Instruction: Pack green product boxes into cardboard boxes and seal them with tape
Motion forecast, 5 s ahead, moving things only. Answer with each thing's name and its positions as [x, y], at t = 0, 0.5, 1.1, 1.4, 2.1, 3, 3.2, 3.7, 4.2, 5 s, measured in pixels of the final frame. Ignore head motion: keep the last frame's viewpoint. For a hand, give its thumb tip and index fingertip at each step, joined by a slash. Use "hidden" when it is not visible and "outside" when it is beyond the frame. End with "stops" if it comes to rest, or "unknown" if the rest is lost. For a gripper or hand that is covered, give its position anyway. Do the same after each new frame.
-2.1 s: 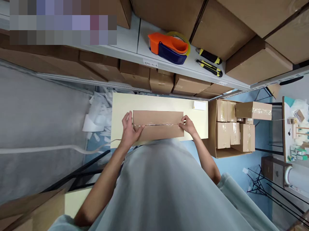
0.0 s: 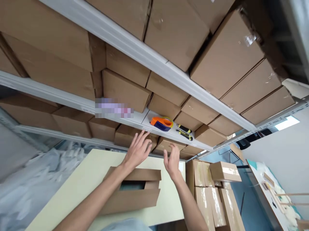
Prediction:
orange and blue tape dispenser with yellow tape: [162, 123] [160, 123] [157, 147] [149, 178] [138, 202] [148, 208] [147, 210] [145, 217] [140, 216] [137, 213]
left hand: [150, 145]/[152, 144] [153, 132]/[157, 132] [143, 167]/[144, 163] [133, 197]/[135, 192] [107, 209]/[112, 192] [111, 229]/[124, 221] [111, 230]/[124, 226] [112, 229]/outside outside [97, 203]/[101, 211]
right hand: [166, 151]/[167, 146] [159, 128]/[163, 123] [151, 154]/[153, 152] [138, 189]/[142, 181] [121, 222]/[127, 208] [145, 220]/[143, 221] [145, 221]/[142, 222] [142, 230]/[142, 229] outside/[137, 228] [124, 224]/[136, 220]

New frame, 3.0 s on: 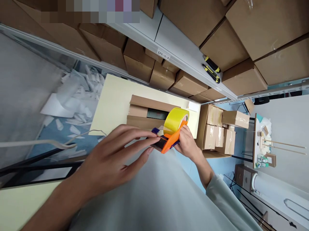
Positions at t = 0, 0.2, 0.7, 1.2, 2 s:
orange and blue tape dispenser with yellow tape: [172, 131] [172, 133] [171, 137] [162, 135] [146, 130]
left hand: [148, 144]/[160, 143] [148, 145]/[160, 145] [149, 144]/[154, 147] [137, 146]/[142, 149] [125, 120]/[132, 125]
right hand: [172, 138]/[170, 138] [172, 140]/[170, 139] [170, 144]/[170, 143] [166, 144]/[166, 141] [156, 139]/[165, 137]

